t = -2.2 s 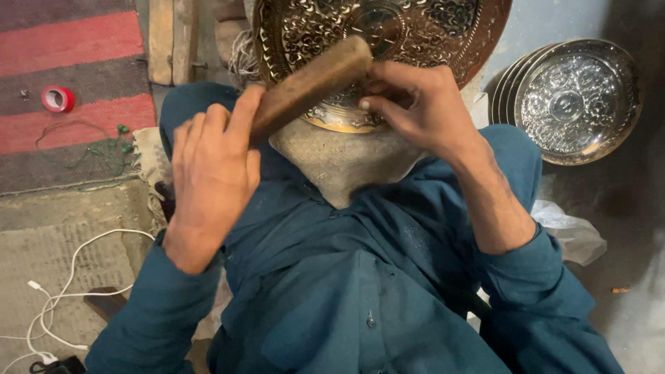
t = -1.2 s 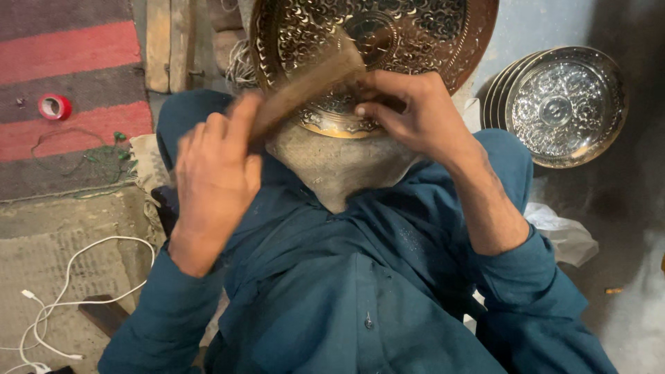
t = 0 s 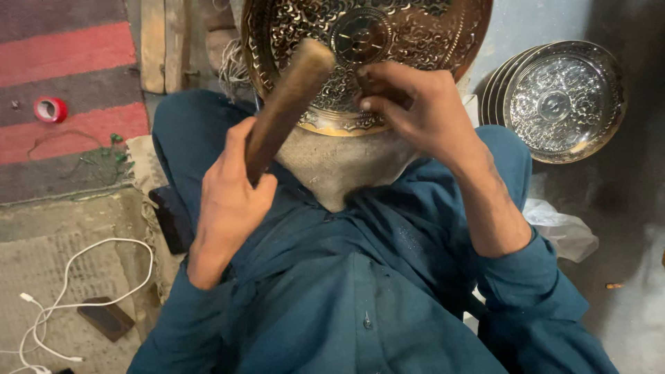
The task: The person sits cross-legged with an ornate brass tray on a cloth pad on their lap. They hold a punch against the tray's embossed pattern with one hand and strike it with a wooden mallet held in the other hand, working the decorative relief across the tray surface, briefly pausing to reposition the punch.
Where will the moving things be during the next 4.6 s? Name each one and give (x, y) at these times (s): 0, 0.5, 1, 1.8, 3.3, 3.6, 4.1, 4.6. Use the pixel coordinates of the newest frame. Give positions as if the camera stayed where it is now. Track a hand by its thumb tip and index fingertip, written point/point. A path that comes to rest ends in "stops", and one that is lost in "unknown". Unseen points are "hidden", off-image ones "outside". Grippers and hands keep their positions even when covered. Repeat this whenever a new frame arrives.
wooden mallet stick: (272, 127) (272, 113) (240, 92) (263, 117) (251, 104) (272, 129) (267, 122) (261, 111)
left hand: (267, 172)/(251, 117) (249, 158)/(255, 86) (248, 141)/(220, 80) (247, 161)/(245, 101) (259, 148)/(230, 99) (258, 168)/(252, 115) (252, 161)/(247, 108) (262, 163)/(241, 111)

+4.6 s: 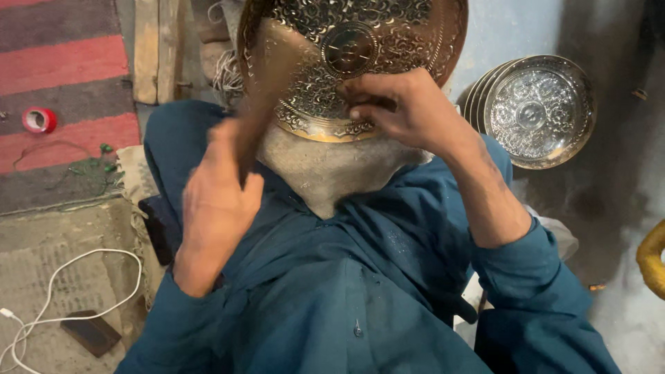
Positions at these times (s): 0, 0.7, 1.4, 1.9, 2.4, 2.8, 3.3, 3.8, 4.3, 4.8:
wooden mallet stick: (253, 119) (263, 260) (259, 247) (256, 239) (250, 214) (230, 148) (209, 115) (215, 99) (203, 116) (229, 123)
small metal punch: (345, 96) (527, 58) (465, 79) (445, 107) (329, 102) (328, 102) (326, 102) (324, 100) (325, 99) (330, 103)
left hand: (253, 171)/(232, 120) (259, 279)/(270, 238) (248, 16)/outside (275, 248)/(267, 219) (255, 231)/(258, 207) (238, 190)/(221, 139) (196, 150)/(210, 80) (206, 139)/(198, 59) (185, 140)/(203, 75) (219, 165)/(213, 100)
right hand: (353, 113)/(342, 87) (527, 53)/(544, 39) (449, 76)/(461, 57) (450, 93)/(461, 78) (328, 114)/(323, 90) (327, 111)/(326, 84) (325, 110)/(323, 79) (324, 108)/(323, 81) (324, 112)/(324, 83) (328, 115)/(328, 86)

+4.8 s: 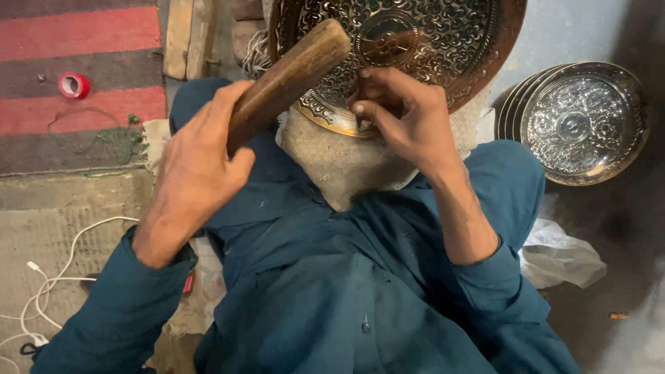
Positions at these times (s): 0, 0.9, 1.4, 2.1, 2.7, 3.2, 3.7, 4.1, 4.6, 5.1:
wooden mallet stick: (260, 106) (237, 77) (253, 87) (255, 110) (270, 113) (265, 104) (276, 115) (257, 94) (259, 126) (269, 152)
left hand: (244, 146)/(245, 80) (224, 117)/(240, 51) (248, 135)/(236, 59) (238, 143)/(250, 79) (249, 149)/(256, 85) (257, 141)/(245, 66) (261, 152)/(267, 84) (261, 137)/(242, 75) (255, 157)/(243, 106) (286, 182)/(266, 148)
right hand: (358, 106)/(362, 76) (360, 105)/(361, 74) (361, 106)/(362, 74) (362, 109)/(365, 75) (362, 112)/(362, 82) (364, 112)/(362, 81) (364, 114)/(357, 85) (365, 115)/(357, 83) (378, 108)/(370, 78) (373, 112)/(369, 81)

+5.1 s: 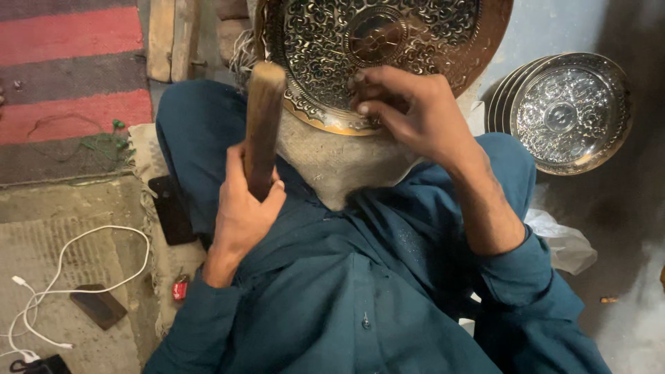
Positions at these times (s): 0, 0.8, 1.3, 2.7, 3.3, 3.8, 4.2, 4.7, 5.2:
wooden mallet stick: (261, 151) (265, 111) (260, 99) (260, 115) (272, 127) (279, 117) (271, 109) (285, 123) (282, 107)
small metal punch: (359, 90) (359, 87) (358, 87) (354, 89) (369, 86) (371, 87) (368, 85) (382, 83) (380, 83)
left hand: (279, 181)/(257, 148) (247, 152)/(247, 88) (246, 141)/(237, 76) (242, 152)/(243, 95) (269, 160)/(256, 110) (263, 158)/(261, 104) (261, 149)/(247, 92) (275, 163)/(269, 109) (266, 146)/(259, 86)
right hand: (364, 107)/(359, 76) (361, 105)/(358, 74) (364, 105)/(355, 73) (364, 104)/(354, 73) (372, 106)/(369, 74) (372, 107)/(372, 76) (371, 103)/(367, 72) (384, 100)/(385, 71) (382, 98)/(382, 70)

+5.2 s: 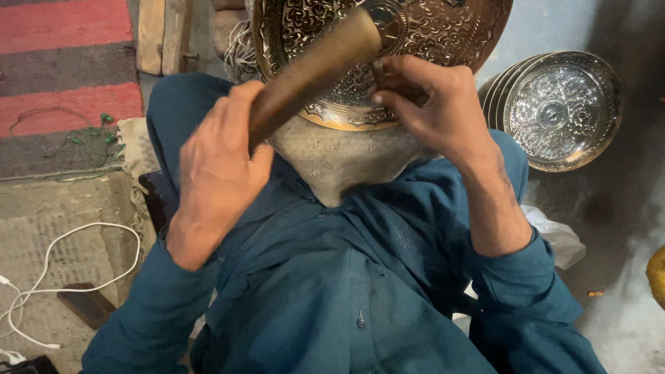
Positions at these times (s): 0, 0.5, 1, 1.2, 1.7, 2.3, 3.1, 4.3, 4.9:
wooden mallet stick: (279, 102) (270, 88) (273, 105) (264, 89) (266, 86) (277, 99) (266, 77) (283, 94) (278, 103)
left hand: (262, 142)/(255, 80) (267, 137)/(243, 73) (254, 144)/(254, 88) (253, 137)/(239, 79) (265, 128)/(241, 67) (261, 137)/(261, 84) (264, 128)/(245, 67) (264, 138)/(258, 82) (259, 146)/(255, 95)

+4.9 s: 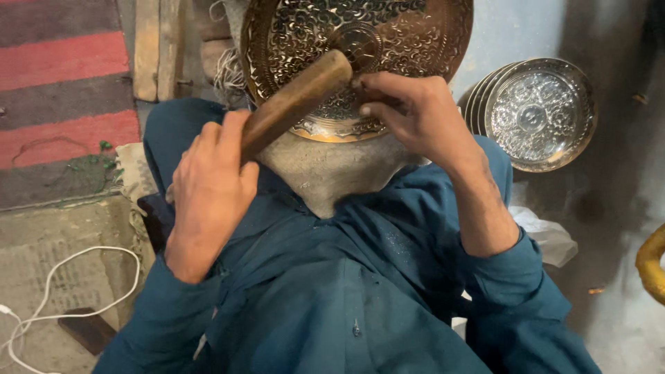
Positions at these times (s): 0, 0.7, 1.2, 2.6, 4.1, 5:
wooden mallet stick: (266, 123) (258, 260) (258, 260) (262, 256) (232, 117) (228, 107)
small metal punch: (359, 92) (485, 77) (459, 74) (375, 107) (334, 102) (335, 101)
left hand: (251, 163)/(245, 116) (237, 173)/(229, 153) (250, 19)/outside (276, 265)/(265, 235) (216, 148)/(232, 82) (205, 138)/(223, 74)
right hand: (366, 110)/(362, 83) (476, 70)/(485, 58) (445, 69)/(453, 53) (378, 116)/(380, 92) (331, 111)/(333, 83) (333, 113)/(332, 84)

